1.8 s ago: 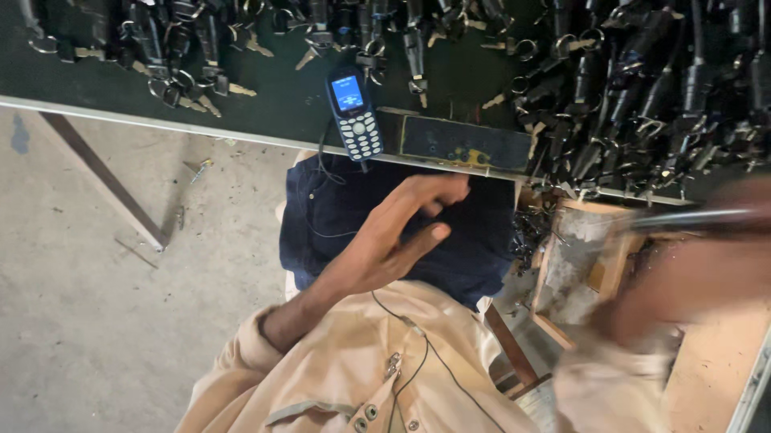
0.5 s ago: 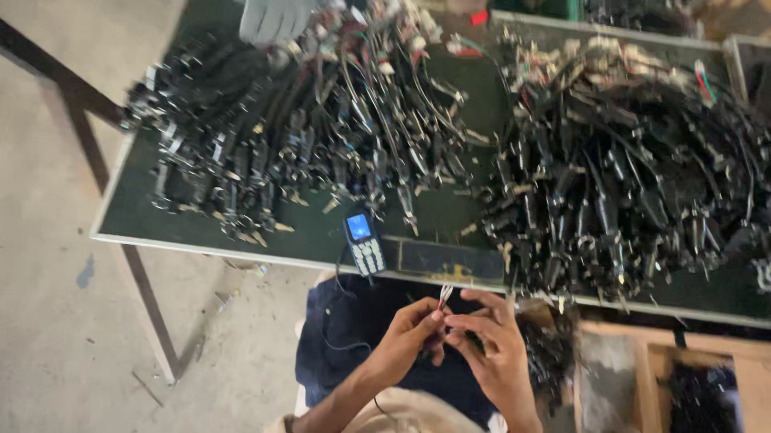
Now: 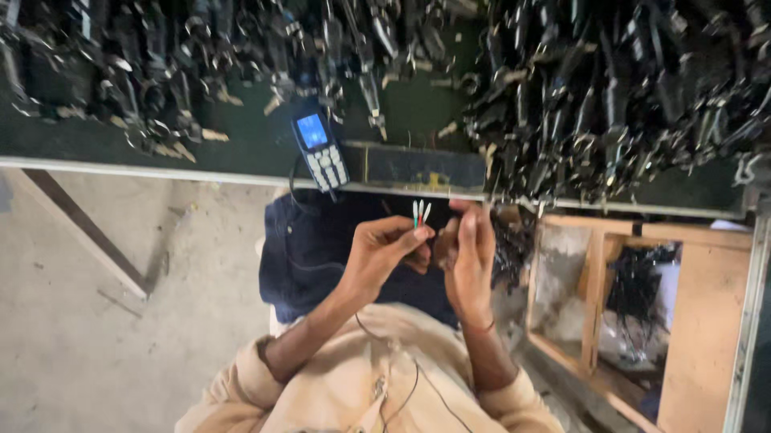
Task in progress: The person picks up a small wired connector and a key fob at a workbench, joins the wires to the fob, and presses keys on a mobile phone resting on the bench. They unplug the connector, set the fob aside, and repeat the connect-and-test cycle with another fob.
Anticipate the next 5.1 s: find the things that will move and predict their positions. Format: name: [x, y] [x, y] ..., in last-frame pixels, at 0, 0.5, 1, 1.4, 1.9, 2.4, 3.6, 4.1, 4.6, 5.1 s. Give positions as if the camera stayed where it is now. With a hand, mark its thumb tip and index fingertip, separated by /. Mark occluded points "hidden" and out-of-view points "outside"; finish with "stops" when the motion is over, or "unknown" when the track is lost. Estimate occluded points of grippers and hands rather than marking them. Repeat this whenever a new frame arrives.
black ignition switch with wired connector: [422, 231] [427, 234] [417, 225] [410, 236] [411, 234] [424, 245] [419, 248] stops
left hand: [420, 232]/[428, 235] [425, 245]/[423, 243] [411, 228]/[413, 228] [414, 210]/[408, 215] [420, 202]/[412, 201] [426, 213]/[431, 217] [425, 210]/[415, 226] [434, 202]/[427, 215] [430, 202]/[432, 203] [429, 201]/[429, 205]
right hand: [463, 219]/[450, 204] [443, 225]/[431, 207] [437, 226]/[428, 212] [439, 219]/[430, 211] [442, 218]/[436, 218] [448, 219]/[434, 214] [460, 228]/[452, 218] [448, 220]/[441, 238] [443, 206]/[436, 226] [442, 211]/[435, 230]

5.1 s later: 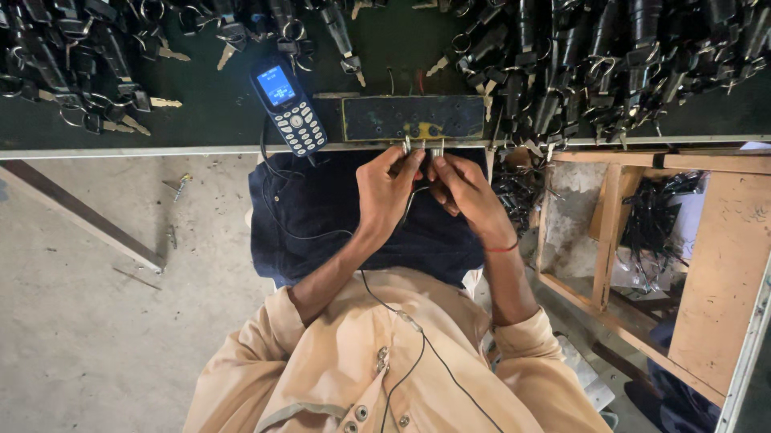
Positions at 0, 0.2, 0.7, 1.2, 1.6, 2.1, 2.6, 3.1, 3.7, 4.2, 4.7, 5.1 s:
black ignition switch with wired connector: [414, 195] [415, 194] [413, 198] [414, 200] [414, 192] [411, 200] [409, 198] [408, 200] [407, 202] [402, 202] [463, 228] [465, 236]
left hand: [422, 149]/[423, 154] [418, 151]/[418, 163] [410, 157]/[410, 168] [410, 157]/[410, 169] [411, 145]/[411, 155] [407, 150]/[407, 160] [406, 154]/[405, 161] [401, 150]/[403, 173] [401, 151]/[401, 182] [404, 138]/[410, 170] [403, 184]/[401, 178] [444, 247]/[462, 221]
right hand: [438, 159]/[432, 181] [439, 152]/[431, 173] [420, 152]/[417, 165] [423, 153]/[421, 163] [425, 148]/[423, 159] [424, 152]/[420, 159] [421, 152]/[419, 160] [421, 153]/[418, 161] [417, 152]/[416, 161] [370, 191]/[354, 156] [460, 234]/[453, 217] [480, 244]/[471, 233]

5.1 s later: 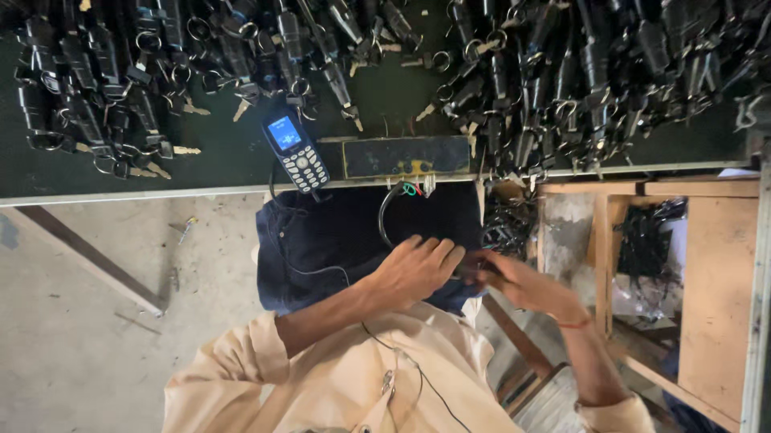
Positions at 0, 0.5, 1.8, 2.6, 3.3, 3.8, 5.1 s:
black ignition switch with wired connector: [463, 265] [471, 245] [440, 225] [455, 244] [425, 251] [423, 249] [422, 239]
black-headed keys on a ring: hidden [516, 237] [475, 215] [486, 237] [487, 230] [460, 228] [488, 231]
left hand: [443, 276]/[458, 250] [465, 267]/[462, 240] [441, 241]/[438, 216] [455, 262]/[453, 237] [428, 264]/[431, 235] [425, 263]/[428, 233] [423, 254]/[424, 226]
right hand: [477, 272]/[468, 261] [566, 251]/[550, 232] [454, 205]/[463, 185] [473, 235]/[473, 219] [484, 235]/[501, 207] [463, 220]/[456, 188] [482, 224]/[500, 194]

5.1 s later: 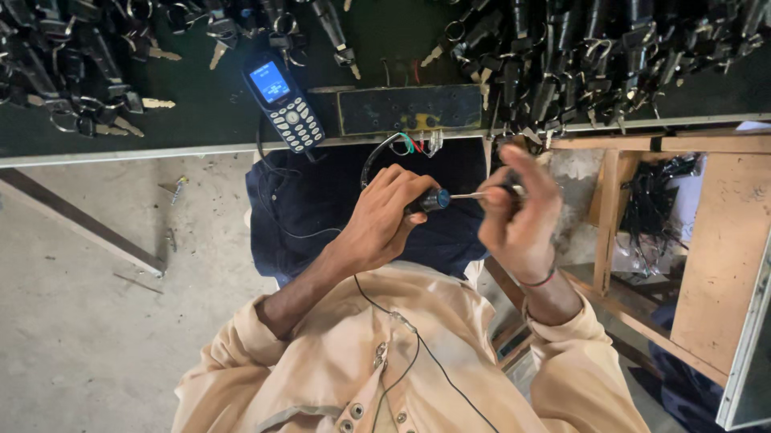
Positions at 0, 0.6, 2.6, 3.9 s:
black ignition switch with wired connector: [430, 200] [463, 232] hidden hidden
black-headed keys on a ring: [504, 191] [492, 202] hidden hidden
left hand: [431, 215]/[433, 185] [463, 248]/[478, 220] [404, 209]/[423, 169] [414, 166]/[421, 168]
right hand: [497, 183]/[520, 149] [495, 202]/[497, 164] outside [461, 151]/[444, 152]

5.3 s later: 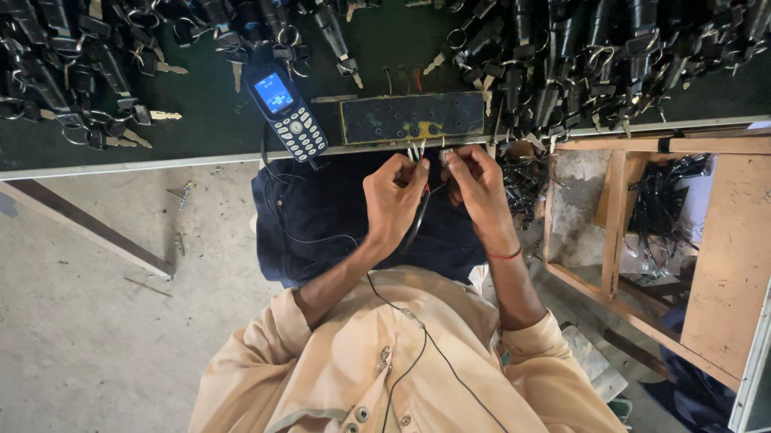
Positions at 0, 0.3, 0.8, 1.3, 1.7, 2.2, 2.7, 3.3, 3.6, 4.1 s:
left hand: [427, 160]/[418, 179] [426, 160]/[417, 178] [429, 154]/[424, 167] [416, 152]/[414, 163] [413, 152]/[411, 161] [414, 160]/[413, 167] [411, 157]/[412, 166] [403, 156]/[400, 174] [400, 155]/[397, 174] [401, 149]/[400, 169]
right hand: [451, 156]/[448, 161] [452, 156]/[449, 161] [458, 155]/[456, 160] [442, 153]/[440, 160] [443, 147]/[435, 156] [426, 151]/[416, 157] [426, 151]/[418, 154] [427, 151]/[421, 154] [430, 149]/[417, 156] [382, 199]/[378, 192]

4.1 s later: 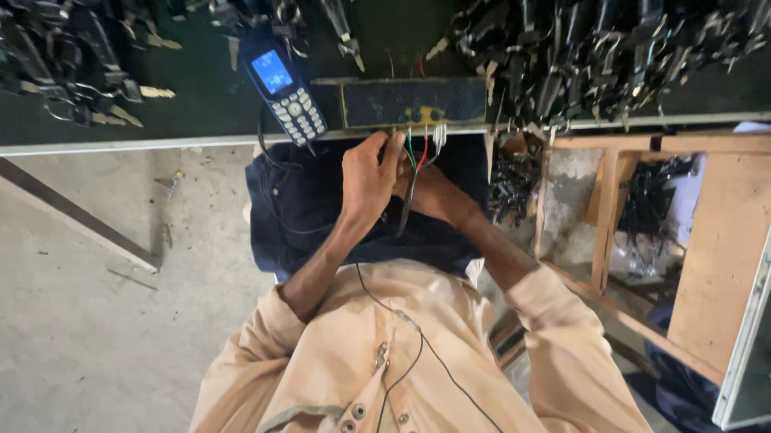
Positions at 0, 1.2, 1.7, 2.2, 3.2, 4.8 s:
black ignition switch with wired connector: [408, 198] [470, 218] [471, 209] [454, 197] [432, 183] hidden
black-headed keys on a ring: hidden hidden [496, 211] [528, 161] [494, 165] hidden
left hand: [402, 133]/[400, 155] [454, 227]/[478, 196] [466, 224]/[465, 195] [458, 214]/[454, 177] [439, 199]/[439, 168] [327, 130]/[341, 115]
right hand: [381, 185]/[377, 179] [472, 213]/[458, 191] [512, 223]/[501, 209] [483, 178]/[476, 165] [478, 172]/[485, 154] unknown

